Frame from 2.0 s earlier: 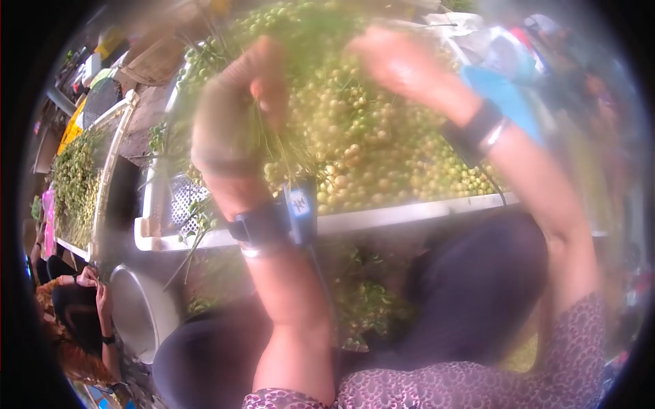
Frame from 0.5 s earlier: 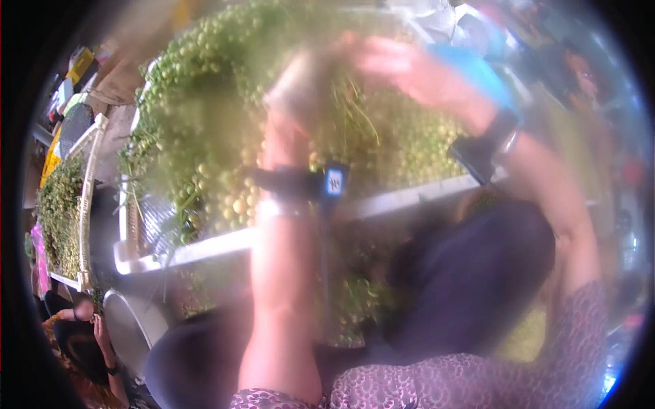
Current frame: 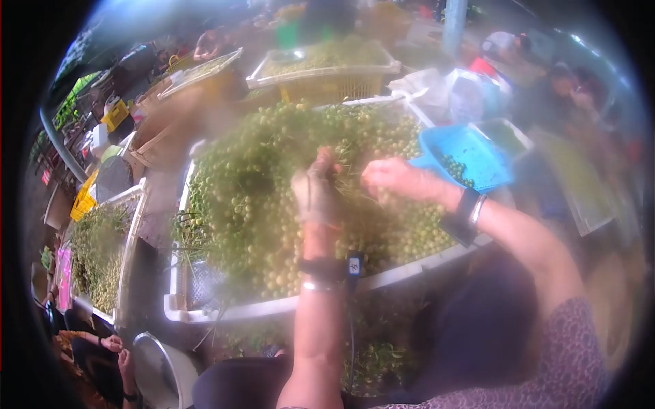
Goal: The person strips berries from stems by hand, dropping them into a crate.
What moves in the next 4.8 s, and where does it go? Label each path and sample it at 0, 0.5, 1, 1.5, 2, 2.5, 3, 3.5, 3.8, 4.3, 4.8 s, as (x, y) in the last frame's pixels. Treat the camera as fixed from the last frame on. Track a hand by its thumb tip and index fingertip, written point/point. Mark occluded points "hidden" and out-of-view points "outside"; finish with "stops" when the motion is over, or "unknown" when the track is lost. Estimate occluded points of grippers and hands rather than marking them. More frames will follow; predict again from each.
bunch of green berry stems: (336, 169) (340, 176) (335, 179) (322, 181) (321, 174) (281, 177) (295, 190) (325, 172) (332, 179) (333, 172) (334, 170)
left hand: (326, 150)/(329, 160) (327, 152)/(338, 166) (319, 150)/(337, 162) (289, 162)/(304, 165) (294, 153)/(311, 155) (274, 163)/(285, 162) (293, 173)/(293, 171) (328, 149)/(334, 157) (329, 157)/(335, 166) (335, 170)/(337, 168) (335, 158)/(334, 162)
right hand: (372, 182)/(367, 183) (393, 179)/(378, 170) (374, 194)/(368, 195) (389, 205)/(387, 197) (363, 190)/(360, 192) (377, 210)/(377, 211) (370, 203)/(365, 202) (350, 174)/(341, 169) (363, 178)/(359, 175) (353, 181)/(342, 174) (357, 173)/(362, 178)

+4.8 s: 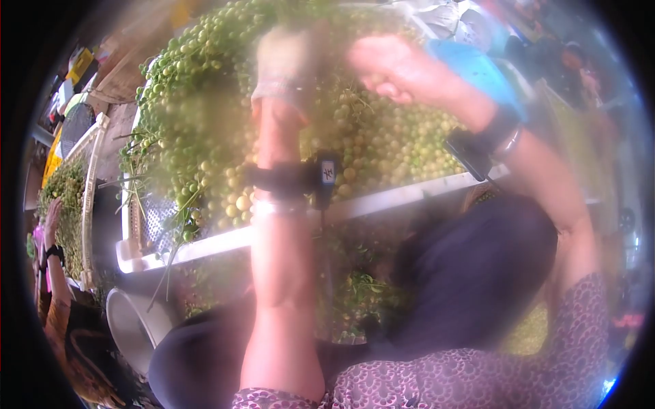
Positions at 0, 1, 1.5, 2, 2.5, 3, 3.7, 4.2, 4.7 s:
bunch of green berry stems: (319, 56) (245, 39) (253, 74) (256, 72) (199, 83) (215, 79) (215, 82) (223, 71) (252, 83)
left hand: (322, 42)/(319, 48) (199, 39)/(221, 31) (197, 52)/(215, 46) (175, 61)/(199, 47) (178, 85)/(192, 90) (201, 102)/(202, 98) (206, 101)/(212, 104) (217, 75)/(220, 83) (264, 97)/(257, 105)
right hand: (353, 58)/(357, 69) (316, 73)/(298, 64) (350, 110)/(340, 104) (370, 99)/(372, 106) (337, 121)/(301, 102) (305, 98)/(269, 75) (284, 48)/(282, 40) (265, 26)/(270, 7) (324, 68)/(317, 52)

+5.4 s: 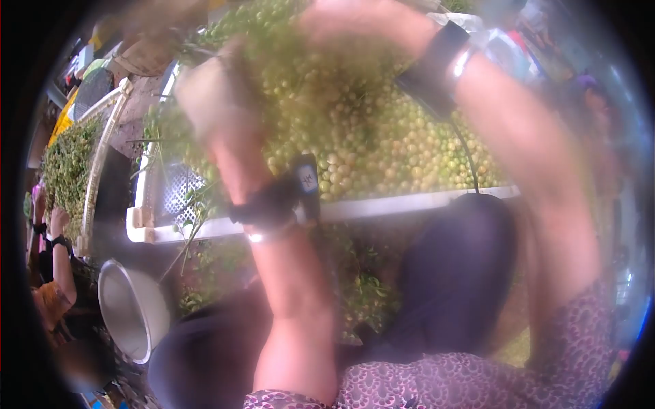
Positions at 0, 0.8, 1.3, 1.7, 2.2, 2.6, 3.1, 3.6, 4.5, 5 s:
bunch of green berry stems: (261, 46) (301, 56) (314, 44) (315, 37) (341, 41) (352, 43) (388, 51) (383, 73) (377, 71) (356, 83)
left hand: (255, 52)/(254, 35) (276, 83)/(274, 70) (326, 89)/(314, 82) (328, 45)/(323, 59) (354, 46)/(346, 57) (366, 45)/(359, 54) (407, 52)/(406, 59) (385, 64)/(388, 65) (374, 60)/(370, 63) (340, 47)/(348, 54)
right hand: (337, 34)/(331, 30) (370, 51)/(376, 56) outside outside (480, 20)/(479, 29) (485, 21)/(482, 28) (432, 45)/(422, 38) (409, 65)/(399, 63) (400, 99)/(400, 92) (427, 116)/(413, 98)

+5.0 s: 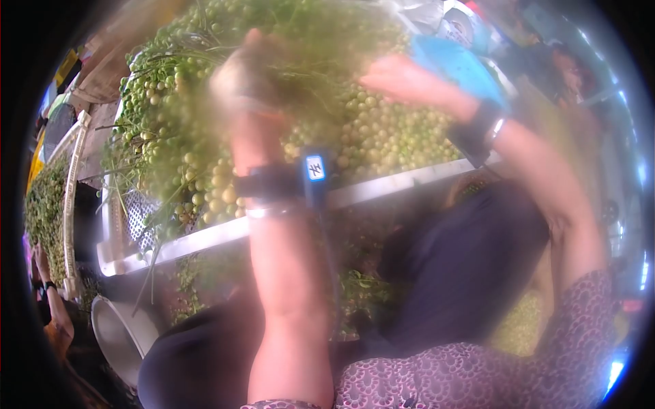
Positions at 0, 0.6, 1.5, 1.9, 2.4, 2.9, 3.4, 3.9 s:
bunch of green berry stems: (292, 72) (314, 64) (297, 86) (292, 90) (283, 95) (284, 92) (274, 104) (278, 77)
left hand: (266, 38)/(277, 43) (286, 49)/(304, 48) (275, 117)/(310, 83) (264, 103)/(275, 86) (275, 110)/(284, 95) (259, 94)/(272, 86) (272, 107)/(284, 83) (250, 77)/(260, 62)
right hand: (376, 93)/(358, 77) (375, 86)/(370, 88) (361, 101)/(343, 89) (359, 81)/(355, 77) (336, 88)/(337, 89) (333, 81)/(338, 86) (369, 163)/(365, 165) (349, 144)/(338, 140)

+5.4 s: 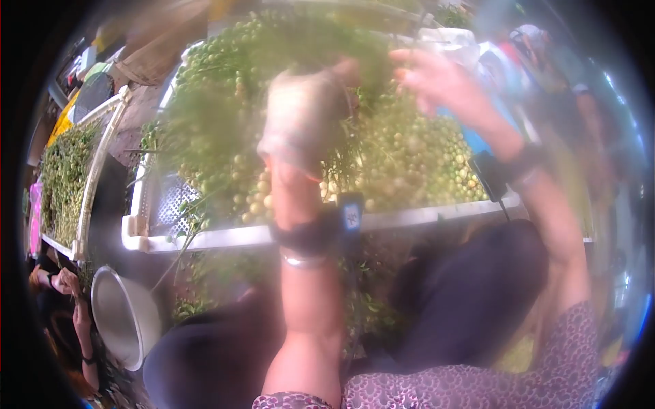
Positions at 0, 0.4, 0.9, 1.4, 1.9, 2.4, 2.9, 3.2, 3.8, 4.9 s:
bunch of green berry stems: (343, 77) (360, 76) (332, 91) (339, 96) (350, 105) (359, 104) (365, 107) (375, 114) (489, 85) (482, 97)
left hand: (342, 96)/(351, 86) (385, 98)/(381, 92) (313, 70)/(327, 81) (310, 59)/(331, 71) (349, 79)/(346, 90) (358, 88)/(359, 72) (353, 95)/(362, 84) (377, 85)/(374, 100) (500, 96)/(486, 90) (487, 93)/(486, 85)
right hand: (406, 79)/(393, 56) (387, 99)/(378, 49) (400, 83)/(386, 77) (397, 92)/(375, 85) (396, 83)/(383, 87) (412, 90)/(399, 83) (405, 89)/(394, 88) (422, 94)/(406, 85) (507, 94)/(496, 79) (499, 110)/(489, 95)

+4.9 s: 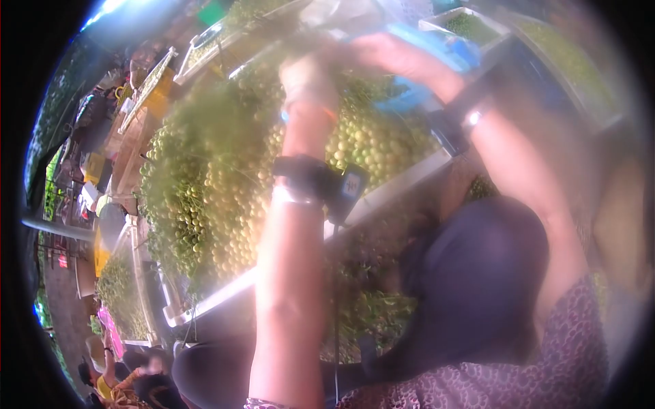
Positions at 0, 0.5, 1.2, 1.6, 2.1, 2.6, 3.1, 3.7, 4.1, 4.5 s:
bunch of green berry stems: (327, 61) (335, 61) (331, 63) (323, 70) (312, 78) (320, 76) (324, 75) (287, 78) (283, 82) (310, 65)
left hand: (326, 54)/(324, 45) (328, 47)/(323, 41) (322, 52)/(317, 48) (316, 58)/(309, 54) (302, 60)/(302, 63) (314, 60)/(305, 61) (321, 66)/(314, 63) (298, 76)/(294, 74) (293, 79)/(291, 74) (326, 83)/(326, 71)
right hand: (354, 57)/(338, 50) (375, 59)/(363, 55) (354, 61)/(341, 53) (373, 50)/(362, 52) (364, 58)/(360, 67) (362, 50)/(361, 49) (372, 23)/(369, 28) (360, 52)/(356, 48) (387, 52)/(375, 42) (346, 35)/(331, 39)

